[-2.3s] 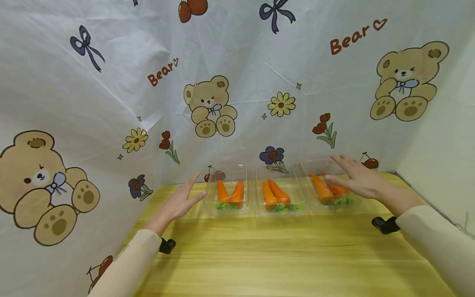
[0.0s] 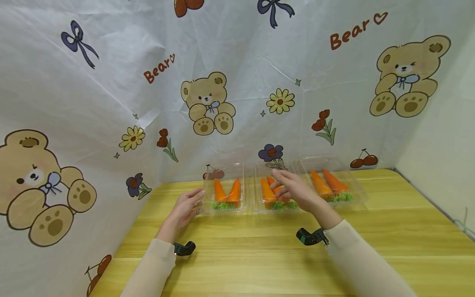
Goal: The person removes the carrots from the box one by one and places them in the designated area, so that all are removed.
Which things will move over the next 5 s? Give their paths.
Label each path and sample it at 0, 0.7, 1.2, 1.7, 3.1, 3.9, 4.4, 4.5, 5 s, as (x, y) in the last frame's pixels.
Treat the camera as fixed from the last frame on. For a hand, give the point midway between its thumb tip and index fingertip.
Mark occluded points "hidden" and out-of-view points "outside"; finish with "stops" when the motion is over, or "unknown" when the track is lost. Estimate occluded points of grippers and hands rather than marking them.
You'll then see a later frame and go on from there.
clear plastic clamshell box: (225, 190) (221, 193) (217, 196) (214, 199) (209, 201) (208, 206) (205, 208) stops
orange toy carrot with green leaves: (235, 191) (230, 195) (226, 197) (222, 198) (218, 199) (215, 203) (212, 204) stops
left hand: (206, 190) (200, 195) (196, 200) (193, 204) (194, 209) (182, 206) (171, 206) stops
right hand: (275, 173) (257, 190) (246, 203) (238, 214) (226, 220) (228, 223) (229, 222) stops

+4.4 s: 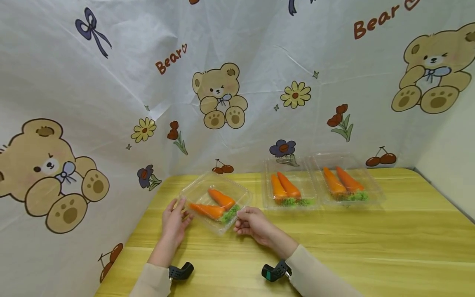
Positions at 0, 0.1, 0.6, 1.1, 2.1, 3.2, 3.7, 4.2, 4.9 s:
orange toy carrot with green leaves: (222, 199) (221, 199) (219, 200) (217, 203) (212, 203) stops
left hand: (181, 198) (180, 198) (178, 199) (175, 204) (175, 209) (175, 214) stops
right hand: (239, 217) (240, 216) (242, 216) (242, 215) (242, 221) (236, 231) (235, 229) (235, 228) (234, 225)

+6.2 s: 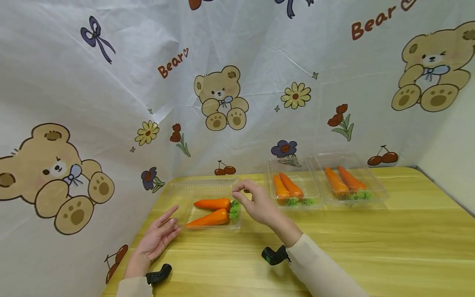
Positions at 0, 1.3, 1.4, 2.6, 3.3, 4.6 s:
right hand: (235, 195) (249, 164) (249, 166) (247, 168) (225, 180) (217, 200)

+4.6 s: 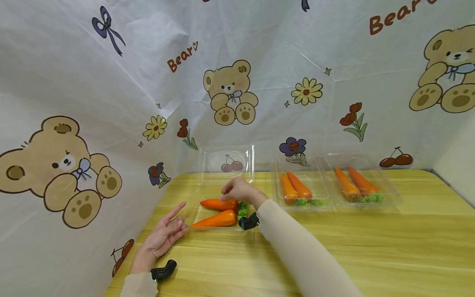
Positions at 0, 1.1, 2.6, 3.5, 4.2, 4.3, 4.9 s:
orange toy carrot with green leaves: (220, 205) (219, 206) (226, 185) (244, 185) (273, 181) (277, 180) (301, 182)
right hand: (223, 198) (223, 207) (225, 183) (247, 183) (276, 178) (279, 178) (304, 179)

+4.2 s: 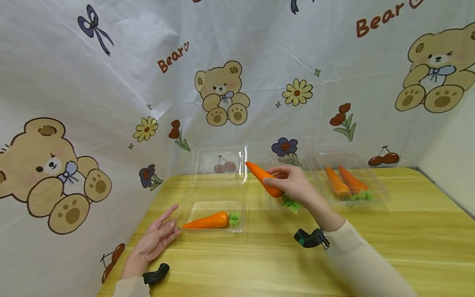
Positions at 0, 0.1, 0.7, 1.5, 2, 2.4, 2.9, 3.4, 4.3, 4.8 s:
orange toy carrot with green leaves: (266, 181) (269, 180) (293, 182) (329, 182) (369, 179) (394, 178) hidden hidden (394, 199) (394, 199)
right hand: (268, 178) (272, 178) (296, 179) (333, 178) (371, 176) (395, 174) unknown

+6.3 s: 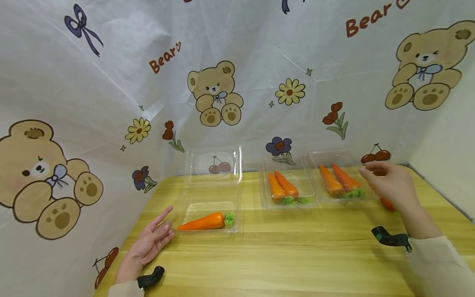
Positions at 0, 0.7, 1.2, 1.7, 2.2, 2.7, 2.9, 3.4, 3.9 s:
right hand: (367, 168) (338, 174) (327, 176) (310, 181) (292, 186) (277, 192) (272, 195) (257, 203) (244, 205)

